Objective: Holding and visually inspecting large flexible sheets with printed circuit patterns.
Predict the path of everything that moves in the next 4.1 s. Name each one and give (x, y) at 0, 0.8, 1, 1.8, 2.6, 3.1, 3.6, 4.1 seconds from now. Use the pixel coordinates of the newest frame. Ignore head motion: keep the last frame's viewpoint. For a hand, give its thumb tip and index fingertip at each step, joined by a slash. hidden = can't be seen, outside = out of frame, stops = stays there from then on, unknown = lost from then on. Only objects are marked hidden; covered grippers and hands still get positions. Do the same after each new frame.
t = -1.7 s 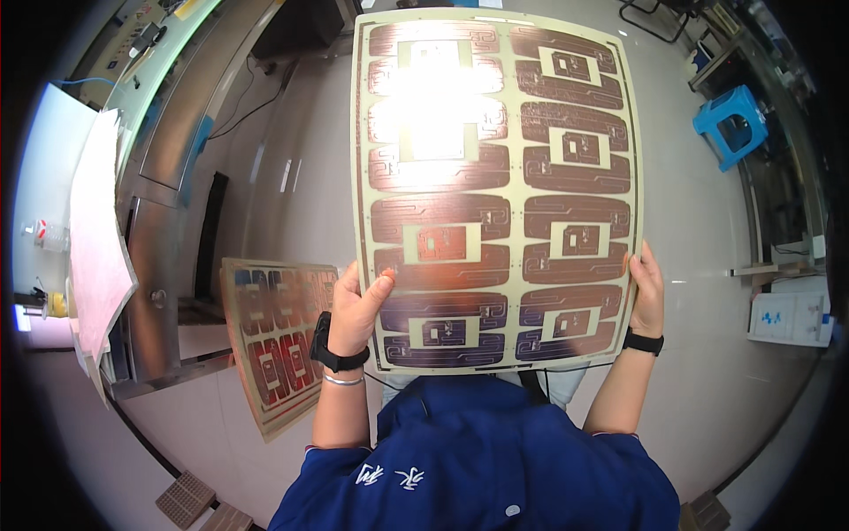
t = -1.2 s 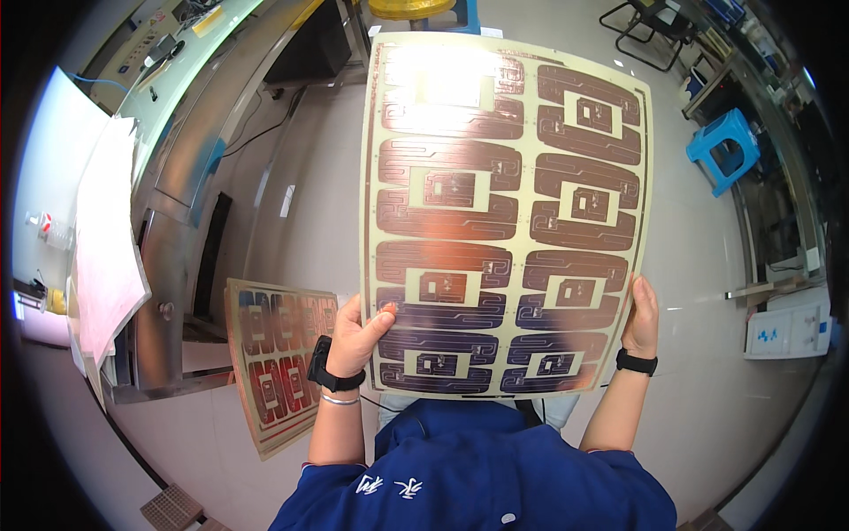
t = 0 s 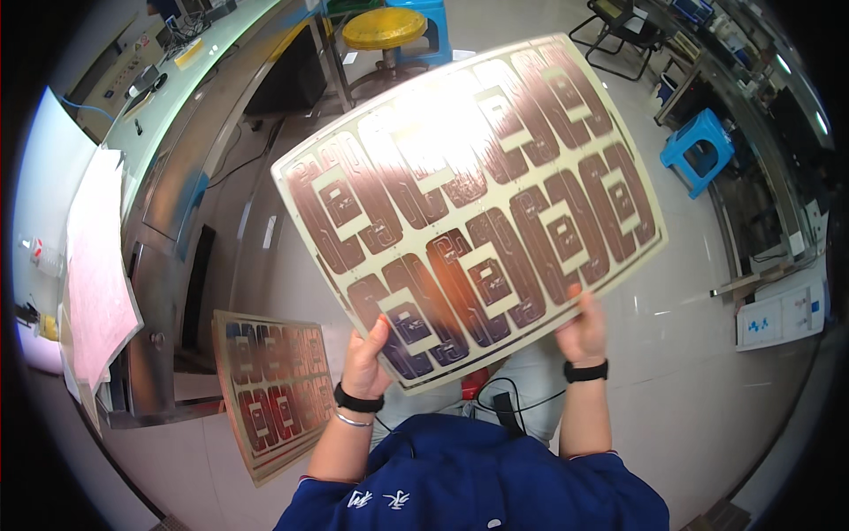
copper-patterned circuit sheet: (480, 212) (480, 263) (488, 259) (488, 266) (506, 266) (467, 216) (484, 195) (464, 212)
left hand: (381, 325)/(391, 301) (336, 318)/(340, 299) (334, 322)/(335, 302) (326, 324)/(326, 302) (336, 273)/(311, 246) (344, 298)/(354, 268) (395, 306)/(391, 272) (354, 311)/(355, 284)
right hand: (587, 296)/(576, 280) (656, 292)/(636, 281) (654, 288)/(630, 277) (652, 278)/(643, 261) (666, 261)/(639, 243) (605, 260)/(587, 258) (646, 269)/(627, 252) (634, 282)/(614, 267)

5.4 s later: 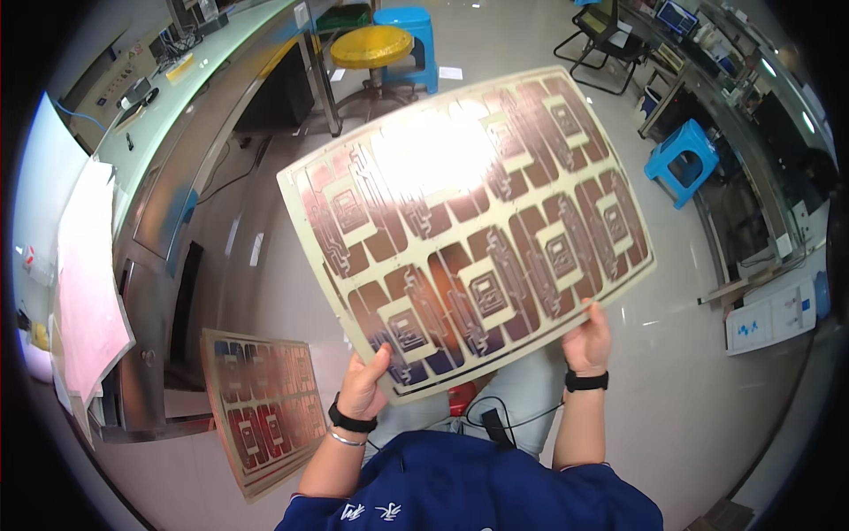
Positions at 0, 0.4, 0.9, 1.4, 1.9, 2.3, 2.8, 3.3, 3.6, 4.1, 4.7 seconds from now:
copper-patterned circuit sheet: (484, 219) (471, 234) (476, 226) (465, 224) (465, 232) (462, 234) (462, 245) (458, 283) (481, 342) (459, 327) (475, 321)
left hand: (386, 354)/(395, 333) (336, 339)/(348, 326) (301, 329)/(314, 318) (296, 330)/(306, 314) (289, 325)/(309, 312) (285, 325)/(307, 310) (279, 329)/(300, 320) (281, 333)/(282, 323) (311, 316)/(298, 297) (312, 317)/(292, 285) (301, 327)/(285, 299)
right hand: (591, 308)/(582, 290) (635, 303)/(630, 297) (636, 305)/(627, 278) (637, 310)/(622, 280) (638, 305)/(622, 278) (635, 306)/(616, 279) (631, 306)/(618, 280) (649, 293)/(649, 274) (647, 275)/(640, 254) (623, 288)/(618, 264) (632, 271)/(615, 247)

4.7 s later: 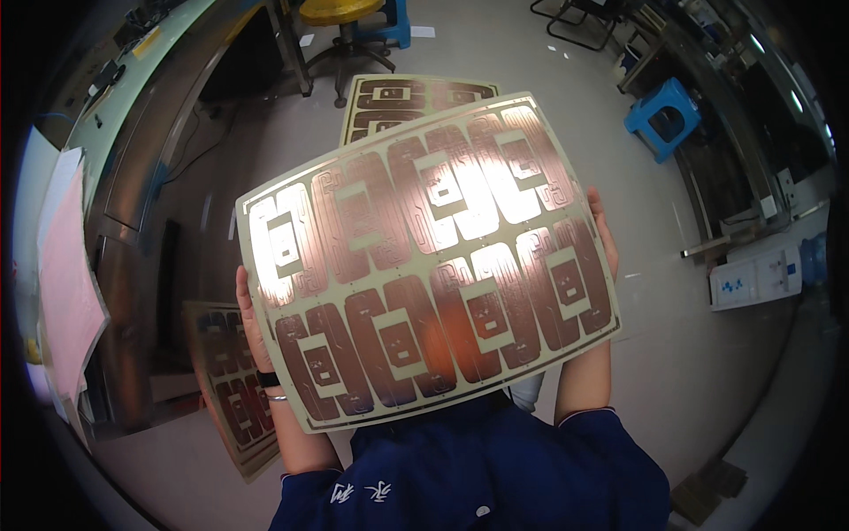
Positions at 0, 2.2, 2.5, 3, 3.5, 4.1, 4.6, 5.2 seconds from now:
copper-patterned circuit sheet: (427, 265) (241, 369) stops
copper-patterned circuit sheet: (405, 101) (405, 101) (409, 156) (427, 144) (442, 152) (476, 167) (451, 175) (462, 170)
left hand: (263, 290)/(247, 264) (306, 313)/(309, 302) (328, 253)/(326, 240) (317, 243)/(318, 233) (356, 264)/(348, 232) (327, 300)/(322, 267) (329, 276)/(329, 251) (325, 291)/(321, 265)
right hand: (602, 216)/(582, 191) (553, 229)/(560, 207) (529, 240)/(527, 219) (531, 238)/(531, 218) (577, 233)/(573, 216) (586, 236)/(566, 220) (580, 253)/(563, 237) (581, 254)/(563, 243)

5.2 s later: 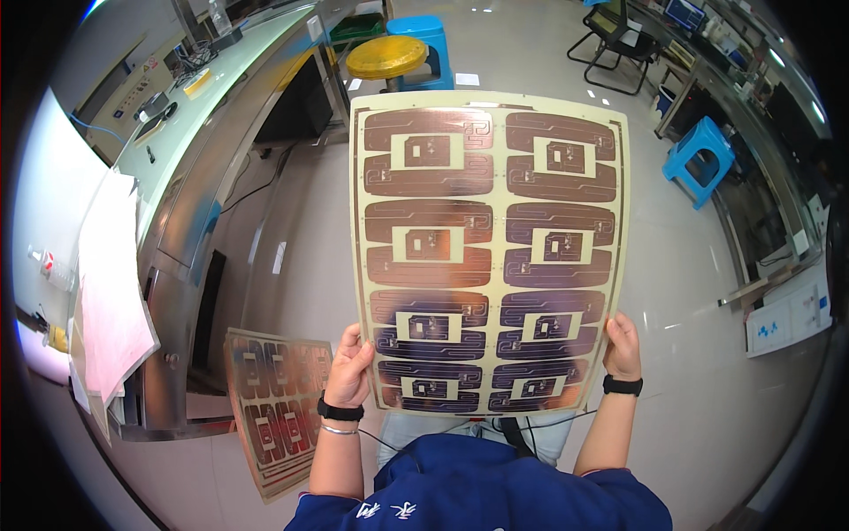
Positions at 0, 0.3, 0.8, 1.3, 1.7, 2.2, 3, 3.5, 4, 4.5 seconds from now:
copper-patterned circuit sheet: (497, 265) (502, 275) (504, 230) (499, 257) (498, 258) (488, 258) (465, 302) (446, 339) (481, 323) (470, 254)
left hand: (370, 346)/(369, 322) (348, 335)/(368, 309) (423, 345)/(421, 313) (379, 336)/(390, 315) (375, 343)/(375, 319) (363, 343)/(365, 320) (315, 331)/(325, 333) (288, 334)/(292, 324) (309, 321)/(306, 302) (347, 340)/(367, 314)
right hand: (611, 321)/(595, 310) (611, 294)/(598, 278) (597, 314)/(588, 293) (663, 310)/(661, 290) (666, 311)/(665, 289) (667, 312)/(672, 289) (639, 305)/(628, 290) (663, 282)/(659, 263) (645, 291)/(624, 278) (616, 296)/(600, 287)

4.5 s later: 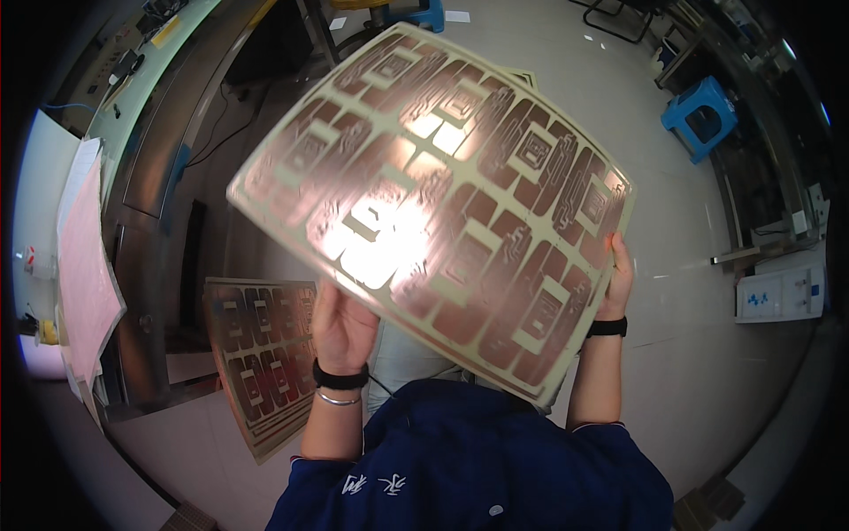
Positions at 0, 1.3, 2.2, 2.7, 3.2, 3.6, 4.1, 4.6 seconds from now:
copper-patterned circuit sheet: (458, 179) (448, 193) (479, 156) (463, 165) (456, 183) (455, 210) (466, 154) (424, 132)
left hand: (322, 278)/(343, 247) (315, 296)/(319, 261) (356, 289)/(368, 268) (308, 280)/(318, 261) (298, 281)/(311, 274) (303, 284)/(317, 286) (258, 280)/(292, 251) (392, 270)/(380, 229)
right hand: (618, 233)/(600, 222) (616, 250)/(590, 230) (646, 244)/(633, 222) (667, 252)/(649, 224) (659, 251)/(636, 229) (634, 259)/(617, 246) (621, 258)/(612, 235) (542, 282)/(530, 254)

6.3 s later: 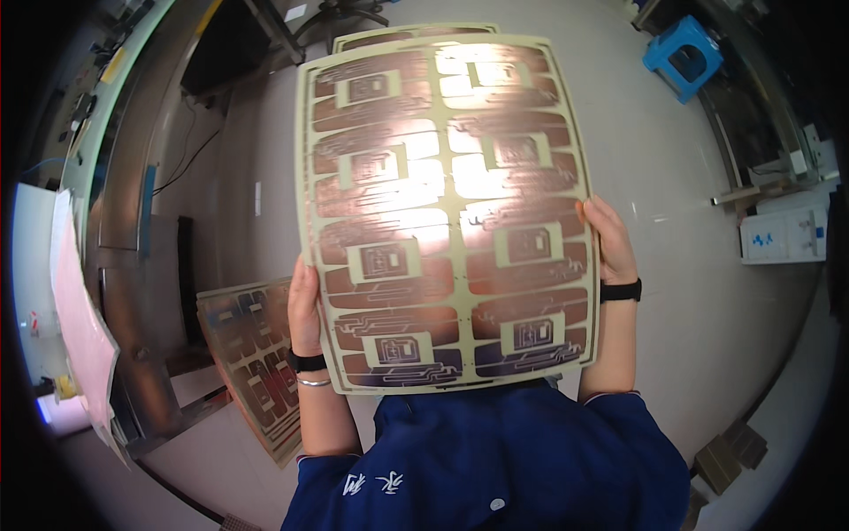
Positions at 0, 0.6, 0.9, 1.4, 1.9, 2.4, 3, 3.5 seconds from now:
copper-patterned circuit sheet: (451, 202) (440, 111) (447, 155) (446, 169) (440, 184) (432, 198) stops
left hand: (301, 266)/(318, 239) (353, 274)/(342, 236) (305, 273)/(302, 248) (288, 273)/(289, 256) (283, 276)/(283, 264) (276, 282)/(278, 269) (257, 288)/(287, 259) (265, 286)/(293, 260)
right hand: (594, 198)/(572, 186) (564, 197)/(552, 180) (664, 196)/(644, 171) (646, 197)/(622, 178) (638, 204)/(616, 196) (633, 207)/(611, 202) (623, 199)/(607, 186) (629, 197)/(604, 185)

